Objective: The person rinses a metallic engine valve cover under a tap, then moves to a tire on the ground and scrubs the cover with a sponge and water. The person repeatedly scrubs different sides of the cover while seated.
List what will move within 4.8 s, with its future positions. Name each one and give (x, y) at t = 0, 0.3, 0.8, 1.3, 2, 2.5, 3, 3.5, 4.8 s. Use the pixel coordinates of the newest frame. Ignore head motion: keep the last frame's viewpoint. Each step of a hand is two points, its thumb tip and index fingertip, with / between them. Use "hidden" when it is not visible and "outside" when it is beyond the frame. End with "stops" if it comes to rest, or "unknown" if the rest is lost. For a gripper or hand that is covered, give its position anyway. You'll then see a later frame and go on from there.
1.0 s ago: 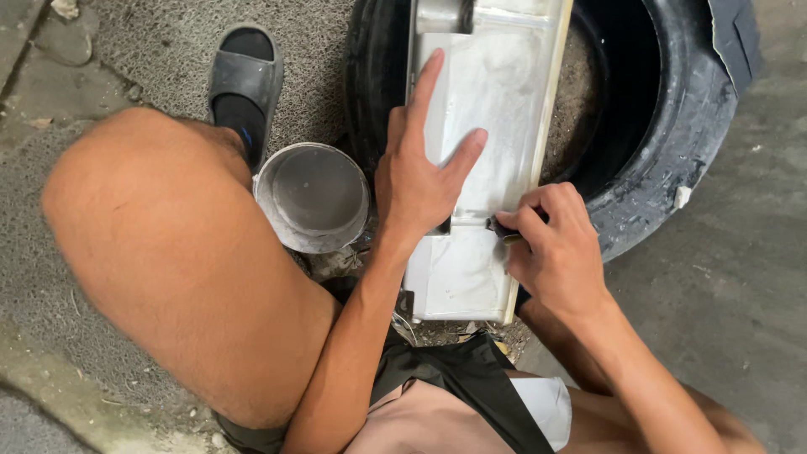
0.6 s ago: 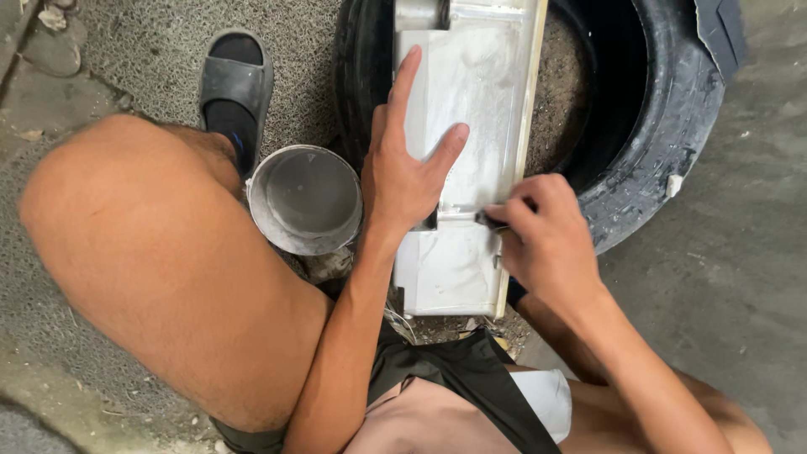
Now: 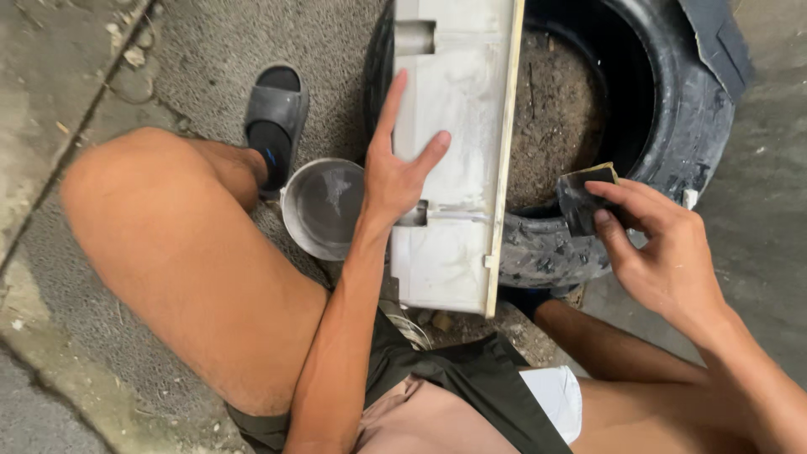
silver metal valve cover: (454, 120) (464, 114) (471, 97) (487, 96) (469, 103) (445, 110) (451, 108) (449, 105) (442, 107)
small black scrubbing sponge: (588, 199) (546, 189) (485, 157) (480, 188) (467, 176) (438, 214) (452, 231) (440, 215) (445, 219)
left hand: (447, 137)/(405, 75) (453, 138)/(412, 73) (475, 161)/(466, 140) (485, 166)/(483, 133) (470, 161)/(467, 158) (436, 206)/(446, 192) (456, 235)/(457, 213) (451, 217)/(446, 205) (437, 224)/(454, 209)
right hand: (602, 215)/(594, 184) (558, 203)/(556, 167) (500, 151)/(509, 139) (504, 183)/(517, 171) (410, 297)/(473, 244) (403, 292)/(435, 262) (411, 295)/(448, 271) (408, 294)/(445, 265) (401, 297)/(436, 269)

